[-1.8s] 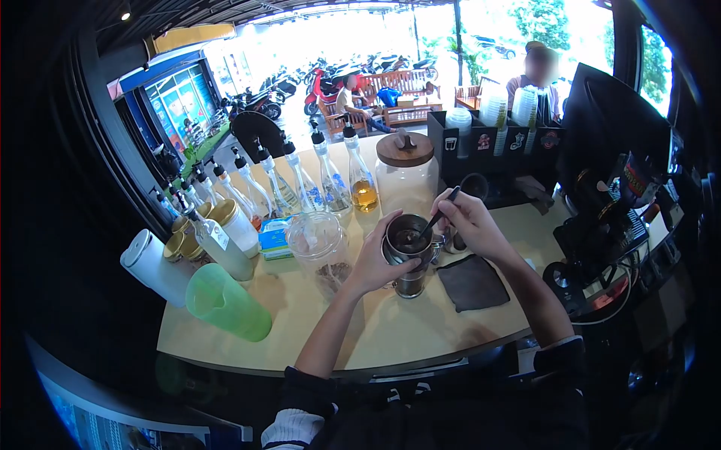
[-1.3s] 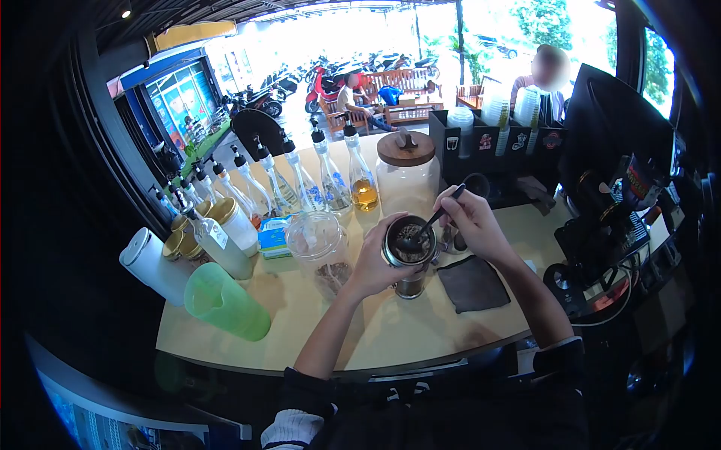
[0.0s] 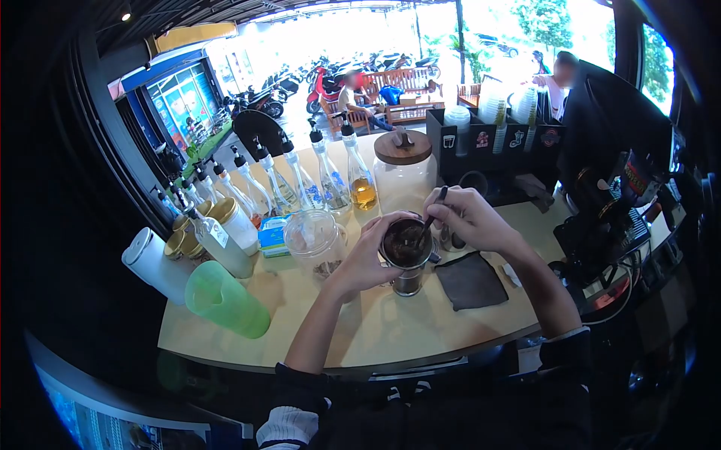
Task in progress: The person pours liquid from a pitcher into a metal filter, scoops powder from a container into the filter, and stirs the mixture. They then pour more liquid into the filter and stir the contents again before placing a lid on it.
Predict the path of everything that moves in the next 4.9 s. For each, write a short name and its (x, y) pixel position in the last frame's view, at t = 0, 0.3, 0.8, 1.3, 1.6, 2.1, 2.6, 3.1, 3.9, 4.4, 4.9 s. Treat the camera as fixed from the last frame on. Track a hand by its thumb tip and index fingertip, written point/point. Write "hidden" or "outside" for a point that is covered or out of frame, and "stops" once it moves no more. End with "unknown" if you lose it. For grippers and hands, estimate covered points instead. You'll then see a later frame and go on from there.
metal spoon: (429, 220) (427, 216) (421, 217) (424, 218) (427, 212) (418, 225) (401, 229) (390, 231) (386, 235) stops
stainless steel pitcher: (451, 234) (451, 234) (451, 234) (451, 234) (451, 234) (451, 234) (451, 234) (461, 226) (530, 271) (530, 223) (501, 218)
left hand: (407, 264)/(409, 213) (407, 266)/(407, 214) (406, 267)/(406, 213) (408, 265)/(407, 213) (415, 265)/(402, 210) (416, 253)/(393, 201) (403, 228)/(398, 221) (392, 227)/(394, 217) (389, 232)/(390, 222) (384, 228)/(379, 220) (379, 227)/(374, 217)
right hand: (433, 204)/(431, 213) (426, 206)/(425, 213) (422, 202)/(421, 213) (426, 200)/(425, 212) (439, 192)/(433, 198) (421, 212)/(424, 212) (473, 200)/(474, 191) (475, 213)/(474, 224) (474, 180)/(478, 194) (448, 172)/(459, 178) (429, 176)/(442, 173)

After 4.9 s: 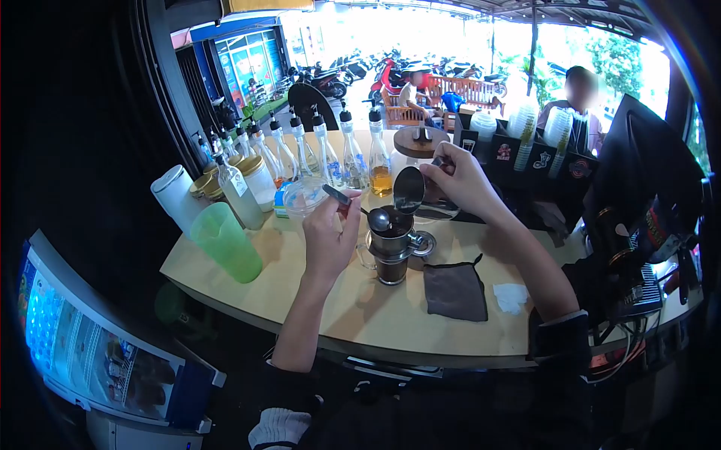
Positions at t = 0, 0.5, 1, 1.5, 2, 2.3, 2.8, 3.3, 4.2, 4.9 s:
stainless steel pitcher: (425, 192) (429, 184) (424, 187) (410, 189) (397, 178) (393, 162) (374, 148) (358, 138) (344, 136) (343, 136)

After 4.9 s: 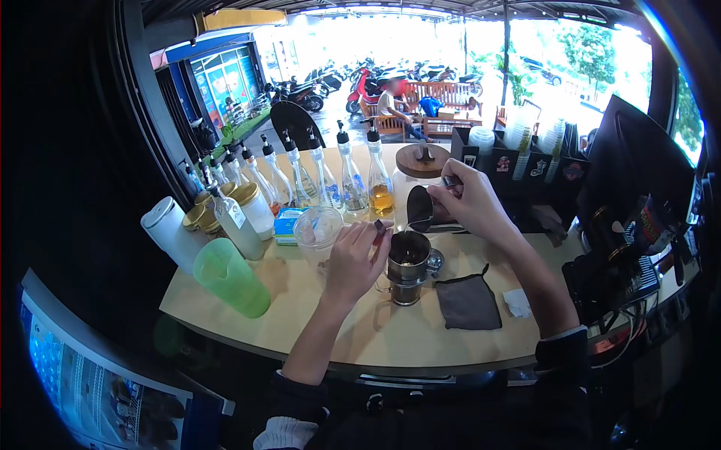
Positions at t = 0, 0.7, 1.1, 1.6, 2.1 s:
stainless steel pitcher: (436, 209) (443, 209) (442, 209) (444, 213) (466, 242)
right hand: (432, 187)/(449, 184) (437, 185)/(457, 184) (437, 185)/(458, 184) (445, 188)/(465, 190) (476, 218)/(484, 227)

